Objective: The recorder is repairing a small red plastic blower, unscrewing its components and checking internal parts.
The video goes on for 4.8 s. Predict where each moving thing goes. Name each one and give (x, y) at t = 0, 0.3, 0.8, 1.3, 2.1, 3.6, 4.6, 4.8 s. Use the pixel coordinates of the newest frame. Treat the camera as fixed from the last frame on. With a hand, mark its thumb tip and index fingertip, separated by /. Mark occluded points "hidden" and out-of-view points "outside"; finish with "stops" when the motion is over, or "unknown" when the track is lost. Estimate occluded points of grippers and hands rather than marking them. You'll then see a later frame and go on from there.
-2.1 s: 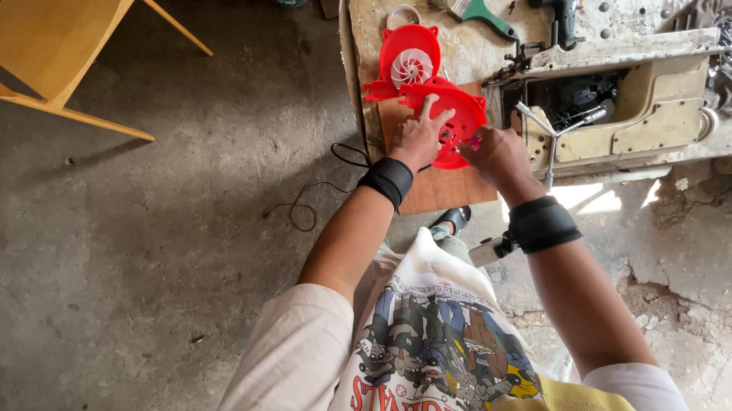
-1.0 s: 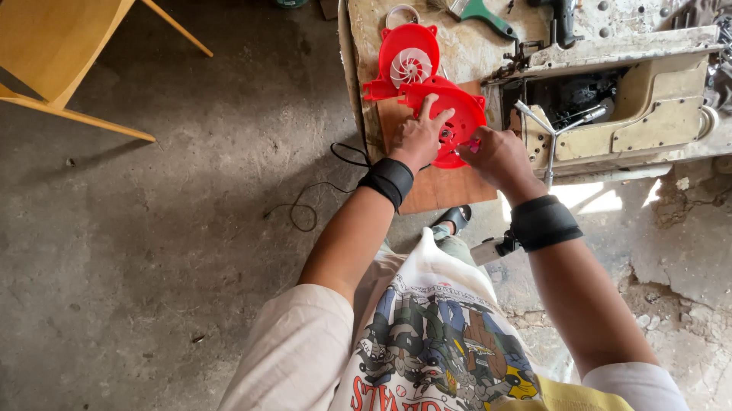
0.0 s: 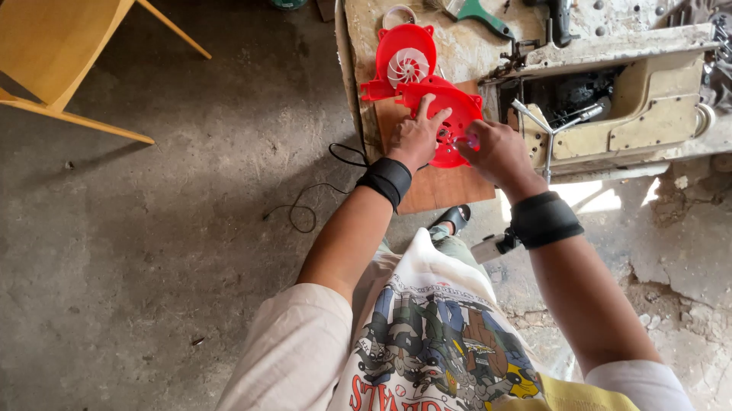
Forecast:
right hand: (459, 145)/(468, 137) (456, 147)/(474, 149) (447, 145)/(471, 150) (459, 145)/(475, 148) (459, 128)/(480, 145) (451, 144)/(475, 154) (453, 146)/(473, 142) (447, 146)/(472, 144)

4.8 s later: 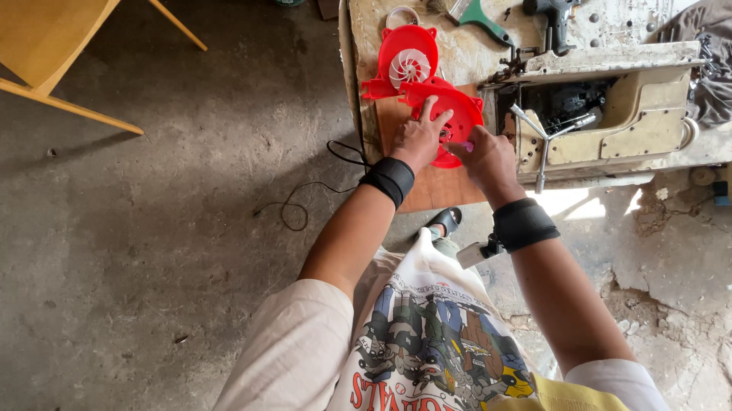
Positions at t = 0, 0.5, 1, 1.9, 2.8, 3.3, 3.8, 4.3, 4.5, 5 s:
right hand: (446, 147)/(470, 146) (474, 145)/(477, 133) (463, 150)/(478, 148) (457, 155)/(459, 144) (460, 152)/(470, 145) (466, 156)/(457, 148) (462, 151)/(473, 149) (458, 148)/(475, 160) (460, 156)/(456, 148) (462, 152)/(475, 153)

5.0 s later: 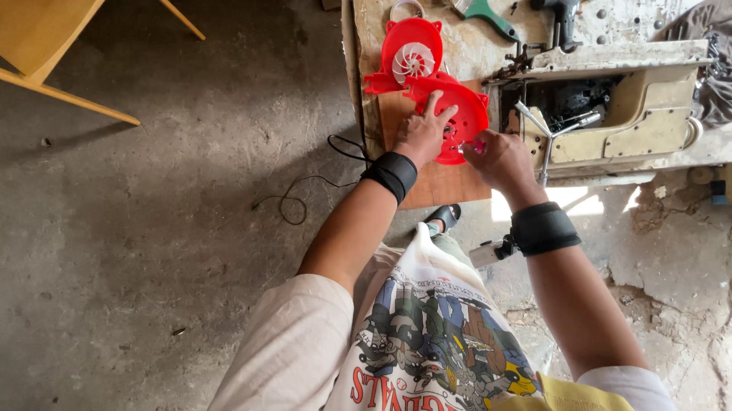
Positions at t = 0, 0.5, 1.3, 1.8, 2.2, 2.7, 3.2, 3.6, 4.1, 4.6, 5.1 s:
right hand: (464, 148)/(477, 148) (465, 146)/(479, 148) (465, 150)/(481, 153) (462, 149)/(457, 140) (466, 144)/(477, 142) (462, 147)/(477, 147) (462, 147)/(465, 137) (461, 146)/(476, 145) (458, 146)/(464, 140) (460, 148)/(474, 146) (456, 143)/(475, 154)

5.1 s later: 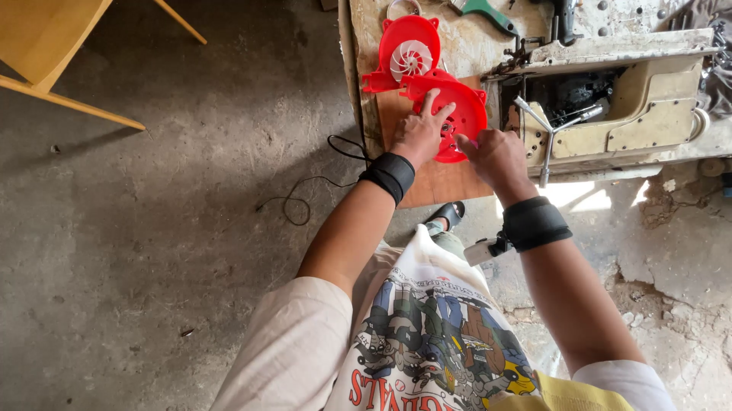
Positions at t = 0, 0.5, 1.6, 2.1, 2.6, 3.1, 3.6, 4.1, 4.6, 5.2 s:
red perforated blower housing half: (454, 115) (457, 115) (457, 107) (462, 108) (465, 110) (461, 113) (470, 112) (477, 114) (471, 122) (466, 128)
pink-handled screwdriver: (464, 146) (485, 146) (485, 146) (486, 146) (487, 148) (490, 152) (491, 152) (492, 152) (496, 152) (497, 159)
left hand: (433, 135)/(451, 104) (441, 126)/(452, 112) (456, 137)/(450, 136) (458, 140)/(450, 141) (455, 142)/(450, 143) (454, 143)/(448, 140) (454, 145)/(450, 144) (461, 150)/(460, 141) (444, 141)/(443, 132) (454, 153)/(450, 143)
right hand: (458, 141)/(478, 151) (478, 150)/(485, 143) (481, 152)/(488, 140) (480, 151)/(484, 139) (482, 154)/(487, 144) (484, 158)/(489, 146) (488, 158)/(492, 147) (488, 157)/(492, 144) (491, 156)/(494, 145) (490, 164)/(494, 149)

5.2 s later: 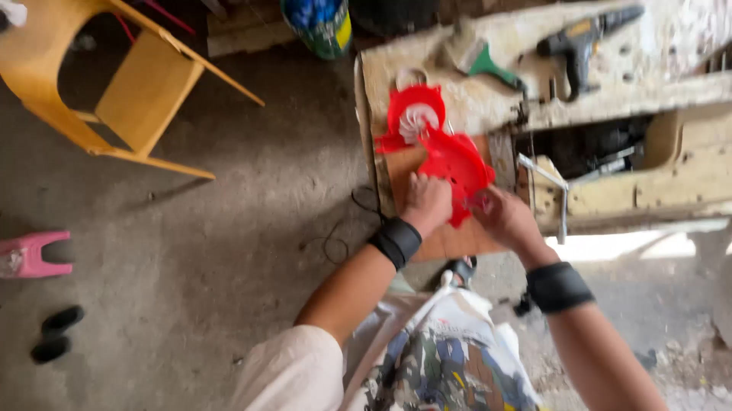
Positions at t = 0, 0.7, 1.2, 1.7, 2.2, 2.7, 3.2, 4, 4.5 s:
red perforated blower housing half: (456, 171) (470, 183) (470, 183) (468, 174) (457, 167) (464, 159) (468, 162) (489, 158) (561, 181)
pink-handled screwdriver: (479, 203) (487, 208) (488, 205) (504, 203) (525, 193) hidden hidden hidden hidden
red blower motor body with handle: hidden (480, 140) (480, 140) (480, 131) (473, 126) (457, 140) (440, 156) (451, 177) (464, 184)
left hand: (442, 196)/(439, 186) (419, 87)/(417, 91) (396, 107)/(392, 107) (450, 151)/(462, 113) (431, 170)/(424, 167) (420, 171)/(429, 164) (449, 190)/(442, 140) (450, 199)/(445, 155) (441, 196)/(442, 150)
right hand: (472, 209)/(477, 194) (484, 214)/(493, 205) (485, 212)/(492, 203) (497, 208)/(505, 199) (518, 197)/(530, 188) (448, 202)/(450, 192) (440, 201)/(443, 196) (452, 200)/(458, 192) (543, 205)/(551, 187)

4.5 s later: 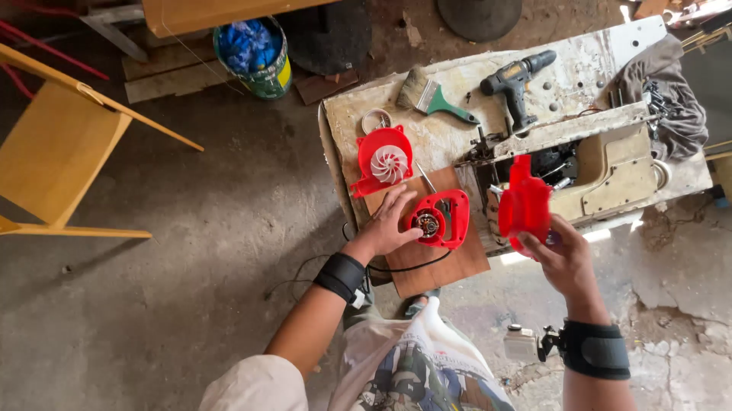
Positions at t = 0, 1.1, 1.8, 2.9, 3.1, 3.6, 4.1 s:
red perforated blower housing half: (525, 208) (441, 123) (421, 124) stops
pink-handled screwdriver: hidden (537, 269) (515, 238) (437, 246) (434, 247) (432, 244) (427, 243)
red blower motor body with handle: (440, 220) (457, 235) (433, 210) (421, 214) stops
left hand: (421, 235)/(415, 190) (444, 141)/(446, 145) (400, 216)/(400, 190) (413, 234)/(397, 188) (414, 231)/(395, 190) stops
right hand: (523, 236)/(525, 218) (521, 262)/(526, 264) (504, 240)/(503, 231) (433, 254)/(436, 246) (426, 251)/(433, 245) (423, 250)/(435, 248) (415, 243)/(435, 251)

